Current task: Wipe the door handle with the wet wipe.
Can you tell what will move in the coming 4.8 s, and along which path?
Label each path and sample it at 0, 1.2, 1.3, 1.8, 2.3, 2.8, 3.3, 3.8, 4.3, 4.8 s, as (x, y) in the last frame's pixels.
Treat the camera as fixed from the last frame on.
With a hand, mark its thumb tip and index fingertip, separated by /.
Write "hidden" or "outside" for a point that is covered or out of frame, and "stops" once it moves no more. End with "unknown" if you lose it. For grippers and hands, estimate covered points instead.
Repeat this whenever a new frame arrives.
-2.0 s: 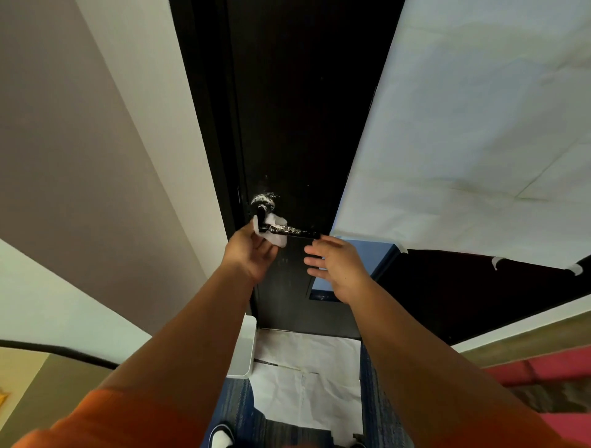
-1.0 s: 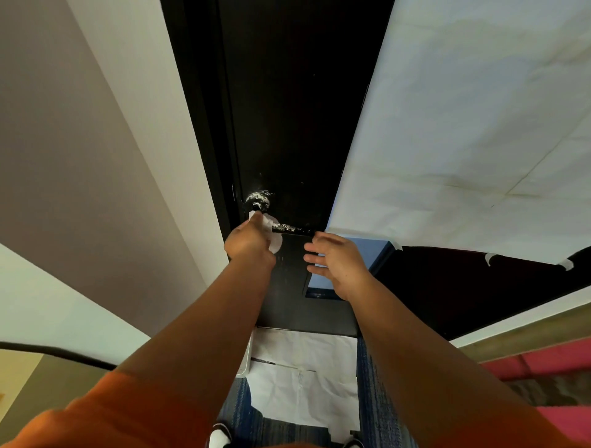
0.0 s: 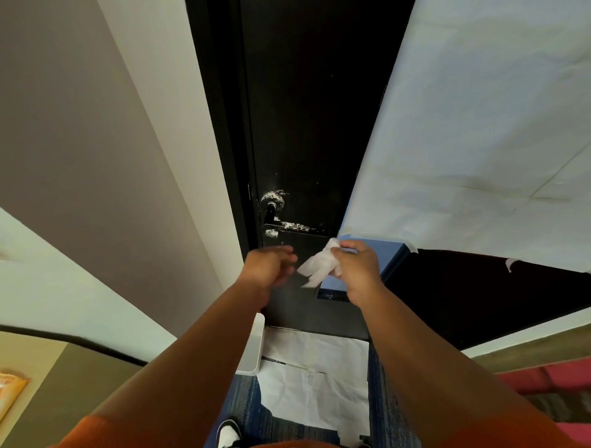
white wet wipe: (319, 263) (318, 237) (314, 237) (321, 242) (310, 244) (296, 236) (300, 235) (308, 230) (309, 229) (311, 234)
left hand: (289, 258)/(294, 251) (268, 217)/(268, 216) stops
right hand: (333, 249)/(336, 244) (317, 228)/(316, 223) (312, 225)/(309, 225) (329, 229)/(325, 241) (316, 226)/(313, 236) (291, 218)/(290, 224) (296, 230)/(296, 223) (311, 237)/(310, 227) (311, 236)/(310, 228) (305, 229)/(308, 225)

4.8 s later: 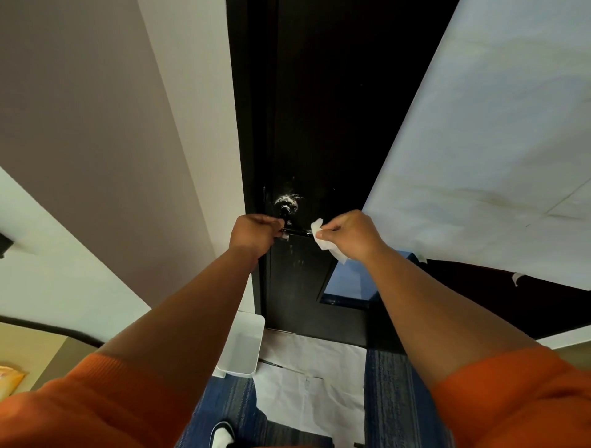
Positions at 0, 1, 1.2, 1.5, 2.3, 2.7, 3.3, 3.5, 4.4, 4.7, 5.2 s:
white wet wipe: (324, 239) (301, 230) (331, 236) (366, 273) (318, 249) (277, 230) (290, 234) (282, 218) (280, 237) (269, 215) (341, 217)
left hand: (284, 222)/(282, 223) (281, 221)/(281, 223) (282, 220)/(282, 222) (274, 234)/(281, 236) (311, 248)/(318, 246) (283, 236)/(284, 222) (285, 222)/(286, 231) (282, 218)/(279, 220) (279, 231)/(283, 244) (271, 217)/(265, 226) (285, 214)/(296, 207)
right hand: (319, 234)/(321, 230) (305, 235)/(304, 225) (335, 244)/(335, 237) (372, 257)/(371, 260) (345, 252)/(340, 253) (357, 251)/(351, 251) (346, 243)/(342, 237) (347, 243)/(343, 237) (344, 233)/(339, 227) (337, 226)/(329, 218) (353, 215)/(347, 208)

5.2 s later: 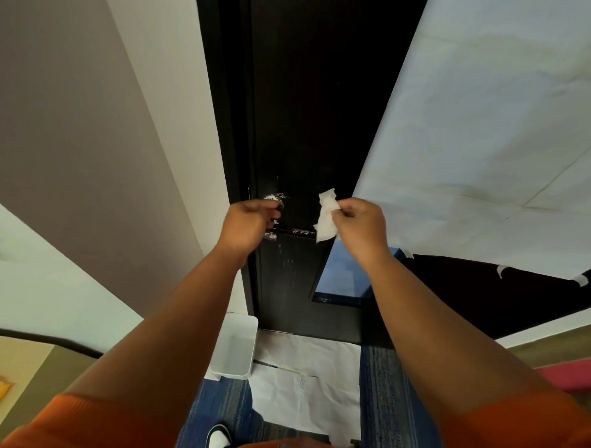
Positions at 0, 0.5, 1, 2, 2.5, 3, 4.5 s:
white wet wipe: (326, 215) (280, 239) (267, 238) (268, 229) (266, 230) (273, 232) (265, 212)
left hand: (270, 214)/(280, 206) (267, 226)/(266, 223) (267, 227)/(267, 226) (260, 229)/(265, 226) (256, 233)/(265, 223) (263, 217)/(272, 214) (266, 210)/(266, 209)
right hand: (338, 212)/(331, 206) (294, 244)/(291, 239) (281, 241)/(279, 238) (274, 223)/(275, 227) (271, 218)/(277, 235) (279, 226)/(275, 230) (303, 242)/(295, 241)

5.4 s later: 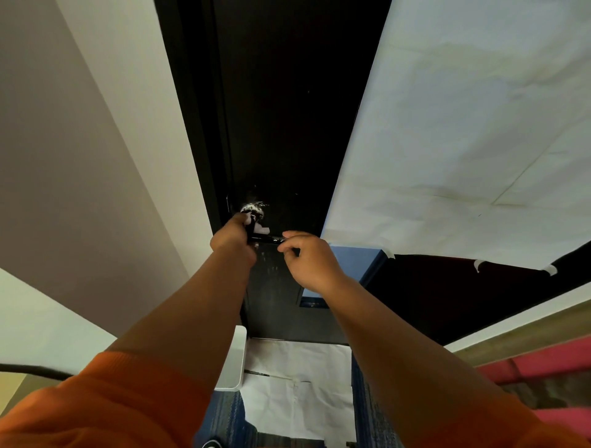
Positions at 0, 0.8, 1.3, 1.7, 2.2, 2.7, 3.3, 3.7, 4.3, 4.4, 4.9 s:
white wet wipe: (259, 227) (246, 212) (258, 228) (247, 210) (258, 241) (264, 264) (298, 263) (297, 212) (260, 226) (258, 225) (256, 219)
left hand: (251, 219)/(255, 222) (249, 217)/(252, 220) (249, 218)/(254, 222) (249, 216)/(251, 216) (244, 232)/(253, 230) (254, 270)/(258, 261) (239, 254)/(245, 252) (249, 234)/(247, 229) (246, 241)/(246, 232) stops
right hand: (287, 250)/(278, 249) (286, 251)/(278, 248) (288, 250)/(278, 248) (288, 250)/(279, 248) (288, 247)/(278, 242) (319, 251)/(325, 238) (298, 262)/(303, 258) (301, 211)/(300, 205) (264, 226)/(271, 230) (261, 223)/(268, 229) (259, 220)/(260, 225)

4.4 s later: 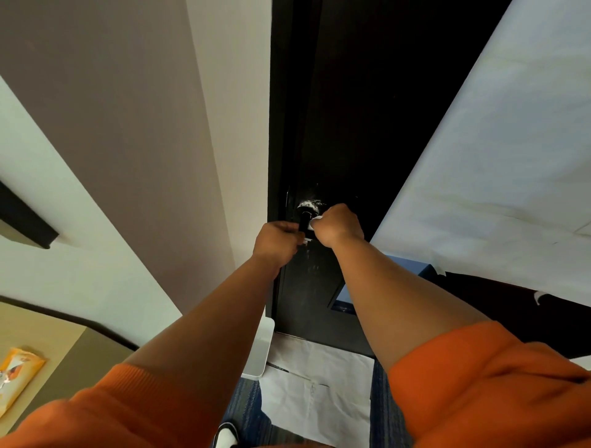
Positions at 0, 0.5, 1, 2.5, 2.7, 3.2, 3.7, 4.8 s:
white wet wipe: (314, 223) (313, 216) (303, 216) (309, 216) (309, 215) (300, 212) (287, 230) (332, 223)
left hand: (301, 238)/(302, 229) (302, 236)/(302, 226) (304, 233)/(304, 227) (297, 243)/(310, 227) (294, 243)/(309, 229) (293, 236)/(309, 229) (283, 243)/(293, 244) (290, 222)/(298, 216)
right hand: (316, 221)/(322, 227) (315, 218)/(314, 223) (306, 235)/(303, 215) (302, 223)/(303, 223) (301, 220)/(304, 223) (303, 232)/(301, 216) (293, 245)/(288, 223) (346, 218)/(339, 220)

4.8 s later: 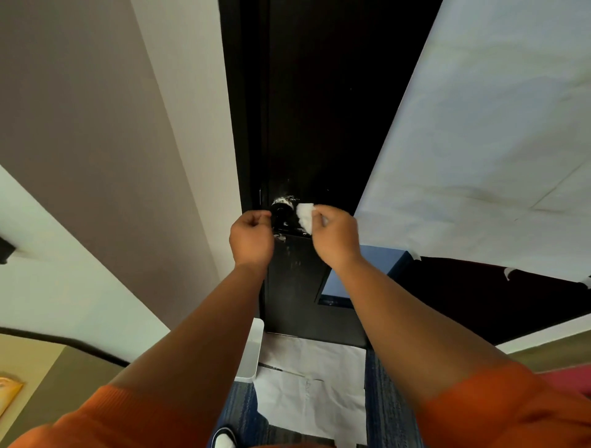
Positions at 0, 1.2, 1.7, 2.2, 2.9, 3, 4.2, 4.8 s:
white wet wipe: (306, 217) (308, 222) (299, 217) (291, 213) (281, 204) (280, 204) (274, 211) (290, 213)
left hand: (264, 220)/(272, 213) (294, 216)/(298, 212) (282, 223)/(276, 218) (282, 223)/(275, 219) (271, 232)/(279, 223) (271, 232)/(281, 224) (271, 234)/(276, 230) (279, 227)/(278, 232)
right hand: (318, 212)/(312, 214) (313, 219)/(311, 213) (315, 204)/(312, 204) (295, 210)/(289, 205) (285, 209)/(282, 198) (282, 210)/(278, 198) (279, 218)/(273, 203) (287, 218)/(286, 203)

